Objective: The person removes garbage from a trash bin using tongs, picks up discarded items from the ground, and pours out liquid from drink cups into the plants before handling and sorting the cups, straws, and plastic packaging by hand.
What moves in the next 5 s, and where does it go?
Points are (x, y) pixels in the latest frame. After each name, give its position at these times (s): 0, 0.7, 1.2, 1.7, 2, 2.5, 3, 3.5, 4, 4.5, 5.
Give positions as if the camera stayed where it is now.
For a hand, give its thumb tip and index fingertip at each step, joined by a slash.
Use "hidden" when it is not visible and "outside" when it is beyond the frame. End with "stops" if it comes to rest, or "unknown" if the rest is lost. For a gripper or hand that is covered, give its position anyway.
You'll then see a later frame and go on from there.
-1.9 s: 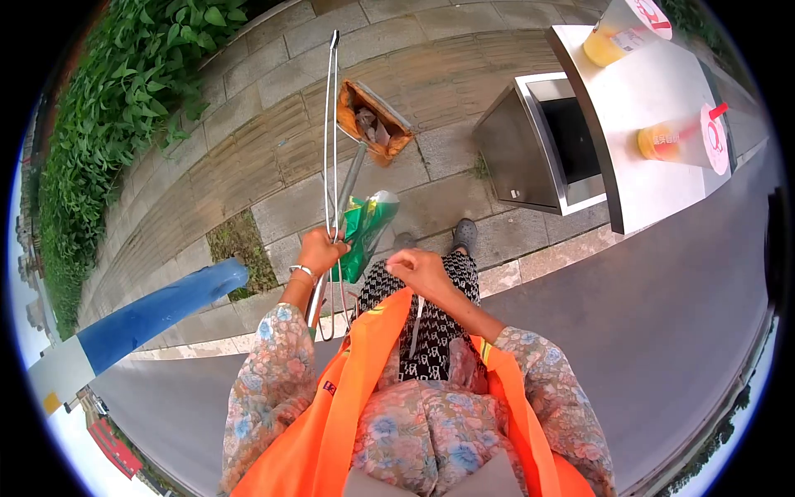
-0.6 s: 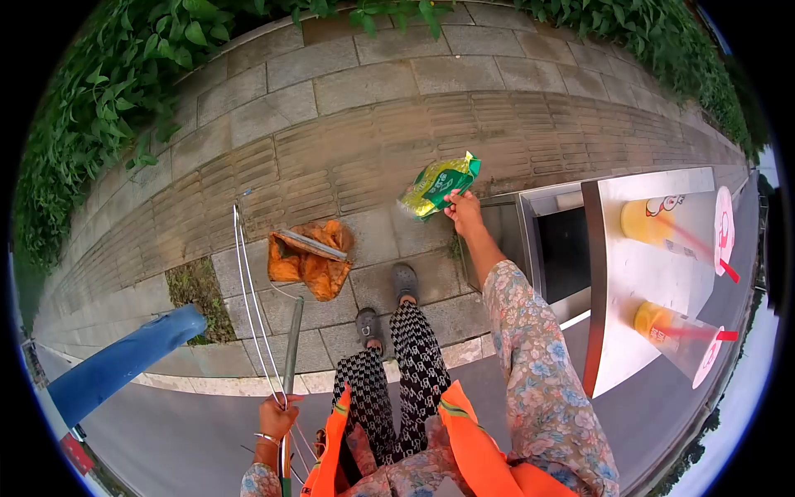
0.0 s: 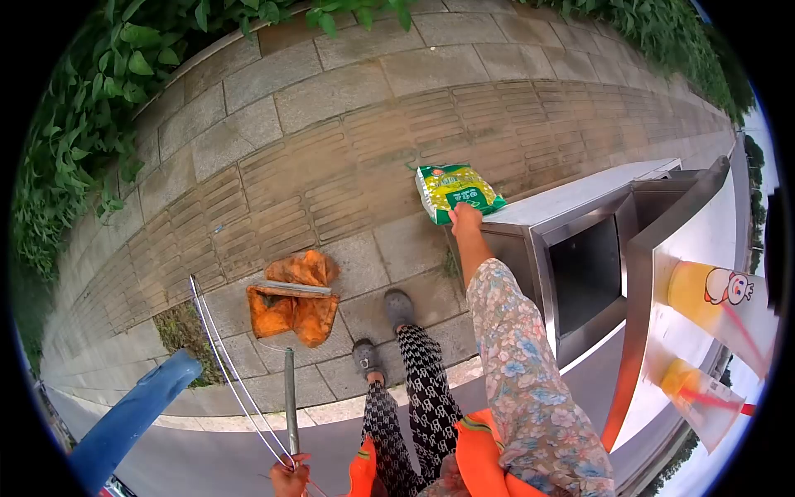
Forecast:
metal tongs: (242, 398) (268, 447) (335, 373) (350, 405) (343, 426) (410, 486) (729, 292) (695, 256) (707, 283) stops
long-handled orange litter bag: (294, 299) (286, 289) (325, 317) (343, 325) (377, 294) (387, 295) (370, 306) (357, 340) (365, 327) (370, 316) (371, 314)
left hand: (300, 467)/(303, 462) (247, 435)/(252, 422) (333, 435)/(336, 440) (439, 445)/(436, 438) (426, 454)/(428, 439) outside (402, 466)/(388, 435) (381, 471)/(373, 447) (434, 404)/(435, 398) (510, 318)/(509, 316) (538, 299)/(530, 290)
right hand: (458, 201)/(461, 201) (380, 442)/(378, 416) outside outside/(496, 486) outside outside (686, 444)/(706, 432) (678, 376)/(688, 364) (701, 403)/(710, 389) (703, 416)/(714, 402) (713, 413)/(738, 391)

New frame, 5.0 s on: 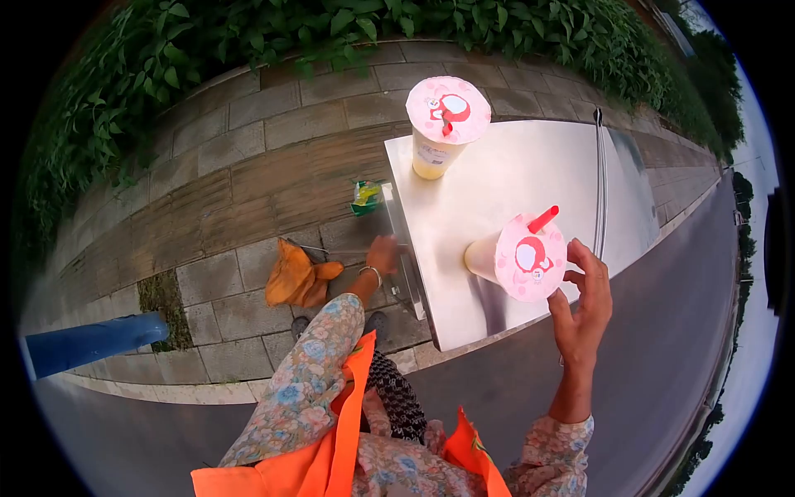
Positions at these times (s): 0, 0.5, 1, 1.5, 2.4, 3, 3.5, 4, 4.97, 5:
long-handled orange litter bag: (298, 276) (313, 254) stops
clear plastic drink cup with pink lid: (514, 258) (514, 258) (514, 258) (522, 250) (378, 260) (197, 271) (182, 262) (165, 223) (143, 116) (148, 107)
thick red straw: (542, 221) (542, 221) (542, 221) (551, 210) (401, 195) (177, 247) (133, 276) (139, 191) (136, 98) (140, 90)
left hand: (398, 242)/(398, 240) (374, 218)/(372, 197) (345, 266)/(344, 261) (503, 304)/(495, 208) (382, 304)/(362, 247) (223, 309)/(173, 251) (178, 289)/(135, 251) (158, 249)/(135, 216) (137, 133)/(141, 112) (141, 124)/(146, 104)
right hand: (552, 285)/(575, 244) (550, 288)/(563, 231) (522, 296)/(575, 223) (493, 298)/(587, 214) (394, 254)/(413, 248) (166, 372)/(144, 356) (122, 301)/(119, 276) (121, 163)/(131, 159) (125, 97)/(131, 96) (130, 89)/(135, 88)

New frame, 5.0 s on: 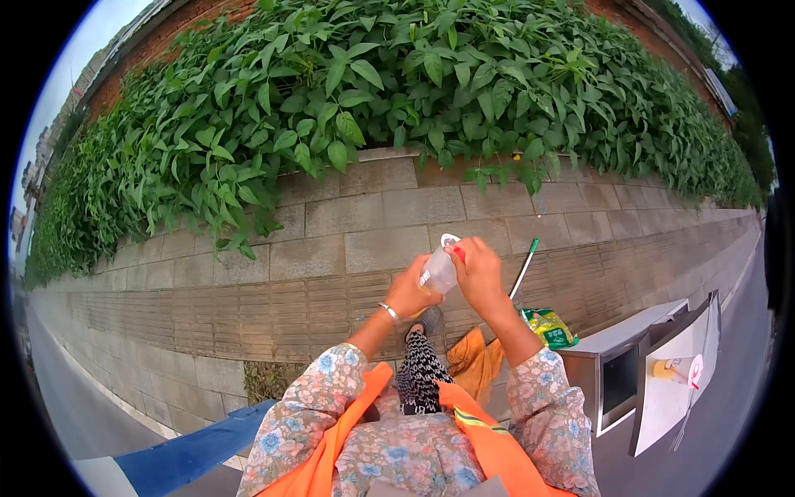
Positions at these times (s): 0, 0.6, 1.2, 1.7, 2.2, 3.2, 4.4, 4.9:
clear plastic drink cup with pink lid: (441, 267) (391, 75) (391, 30) (378, 47) (410, 29) (642, 316) (691, 356) (690, 356)
thick red straw: (460, 255) (548, 235) (539, 200) (540, 195) (573, 222) (686, 339) (700, 345) (700, 349)
left hand: (443, 297)/(433, 258) (394, 62)/(397, 81) (387, 19)/(399, 33) (377, 37)/(382, 50) (400, 23)/(415, 30) (623, 310)/(652, 303) (678, 369)/(693, 349) (675, 365)/(698, 338)
right hand: (449, 250)/(455, 250) (540, 213)/(537, 214) (540, 185)/(537, 186) (542, 180)/(540, 183) (572, 208)/(570, 214) (693, 345)/(682, 346) (683, 384)/(690, 385) (677, 389)/(685, 391)

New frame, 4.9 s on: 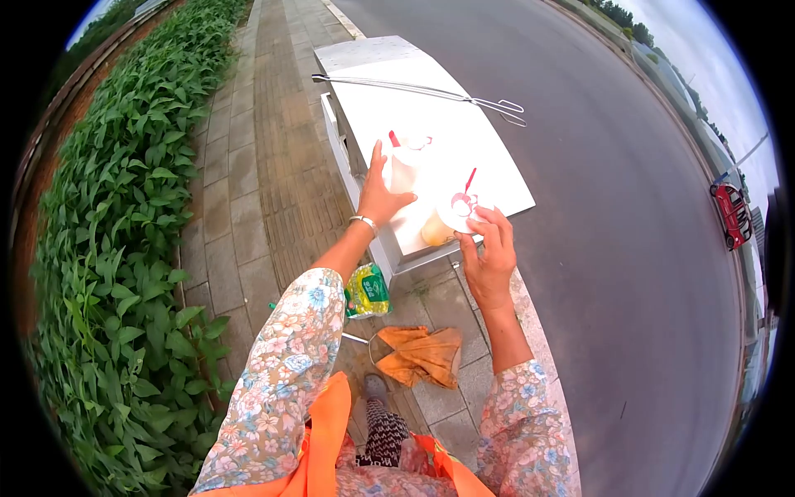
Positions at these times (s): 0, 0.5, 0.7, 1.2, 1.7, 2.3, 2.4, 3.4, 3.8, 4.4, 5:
clear plastic drink cup with cartoon print: (450, 220) (409, 261) (369, 299) (228, 359) (193, 438) (183, 450) (183, 449) (180, 454) (187, 486) outside outside
thick red straw: (394, 140) (412, 148) stops
thin red straw: (470, 183) (419, 235) (376, 282) (216, 341) (181, 434) (174, 437) (175, 436) (160, 461) (166, 454) (239, 420) (232, 428)
pink printed cup lid film: (462, 209) (407, 262) (365, 302) (212, 361) (175, 445) (167, 456) (167, 456) (150, 466) (162, 487) outside outside
left hand: (415, 197)/(376, 145) (413, 297)/(397, 245) (362, 339)/(344, 290) (229, 392)/(197, 369) (199, 459)/(180, 449) (184, 469)/(174, 464) (183, 468)/(173, 464) (177, 478)/(164, 465) outside/(190, 496) outside outside
right hand: (466, 235)/(473, 224) (415, 283)/(431, 261) (367, 282)/(372, 271) (194, 380)/(185, 359) (178, 463)/(173, 447) (158, 463)/(161, 456) (159, 463)/(161, 455) (140, 472)/(141, 471) (144, 466)/(147, 467) (191, 415)/(194, 419) (185, 424)/(189, 428)

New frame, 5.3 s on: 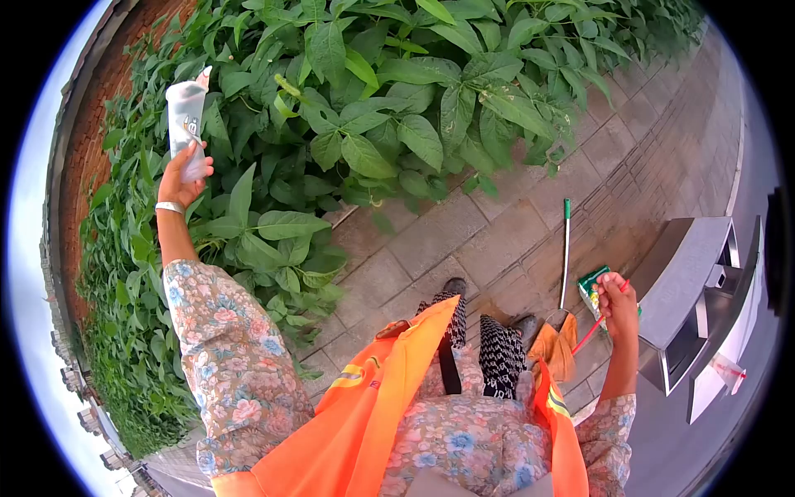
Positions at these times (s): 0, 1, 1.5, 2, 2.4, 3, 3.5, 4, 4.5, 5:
clear plastic drink cup with cartoon print: (186, 127) (418, 38) (689, 294) (708, 338) (715, 352) (712, 362) (720, 332) (732, 334) (706, 365) (729, 346)
thin red straw: (599, 321) (660, 376) (709, 413) (725, 418) (710, 393) (705, 390) (718, 387) stops
pink printed cup lid film: (188, 89) outside (694, 293) (714, 336) (719, 354) (713, 363) (726, 335) (733, 335) (705, 369) (720, 374)
left hand: (201, 147)/(205, 158) (435, 88)/(411, 75) (674, 317)/(688, 281) (697, 361)/(703, 324) (688, 367)/(712, 324) (694, 373)/(730, 346) (710, 348)/(725, 313) (716, 357)/(743, 319) (697, 381)/(718, 354) (713, 372)/(735, 339)
right hand: (607, 276)/(602, 280) (684, 369)/(674, 362) (726, 401)/(724, 396) (728, 405)/(731, 401) (715, 377)/(715, 373) (718, 357)/(705, 366) (712, 368)/(722, 363) (730, 364)/(725, 362) (712, 361)/(715, 360) (723, 376)/(718, 377)

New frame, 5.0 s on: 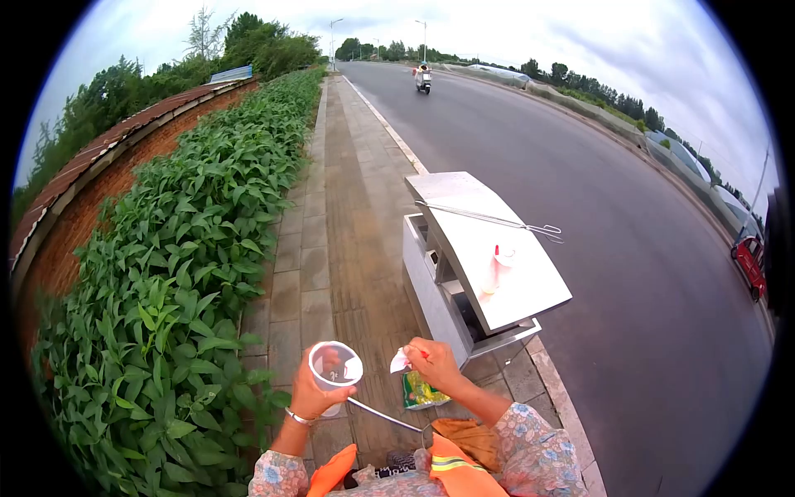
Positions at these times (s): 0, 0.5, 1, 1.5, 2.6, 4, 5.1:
green and yellow plastic package: (424, 390) (424, 390) (424, 390) (424, 390) (424, 390) (424, 390) (408, 358)
clear plastic drink cup with cartoon print: (334, 370) (372, 385) (368, 365) (358, 364) (356, 398) (365, 438) (358, 450)
thin red straw: (425, 355) (461, 374) (416, 378) (411, 377) (467, 414) hidden hidden
pink printed cup lid film: (400, 360) (401, 392) (401, 360) (388, 363) (468, 387) (440, 383) hidden
left hand: (356, 397)/(339, 353) (378, 409)/(372, 362) (387, 380)/(361, 345) (374, 386)/(349, 345) (368, 407)/(352, 382) (374, 447)/(360, 432) (368, 455)/(352, 446)
right hand: (403, 354)/(409, 359) (399, 390)/(380, 373) (399, 358)/(397, 358) (386, 360)/(382, 359) (465, 386)/(463, 384) (440, 383)/(439, 380) (435, 368)/(438, 368)

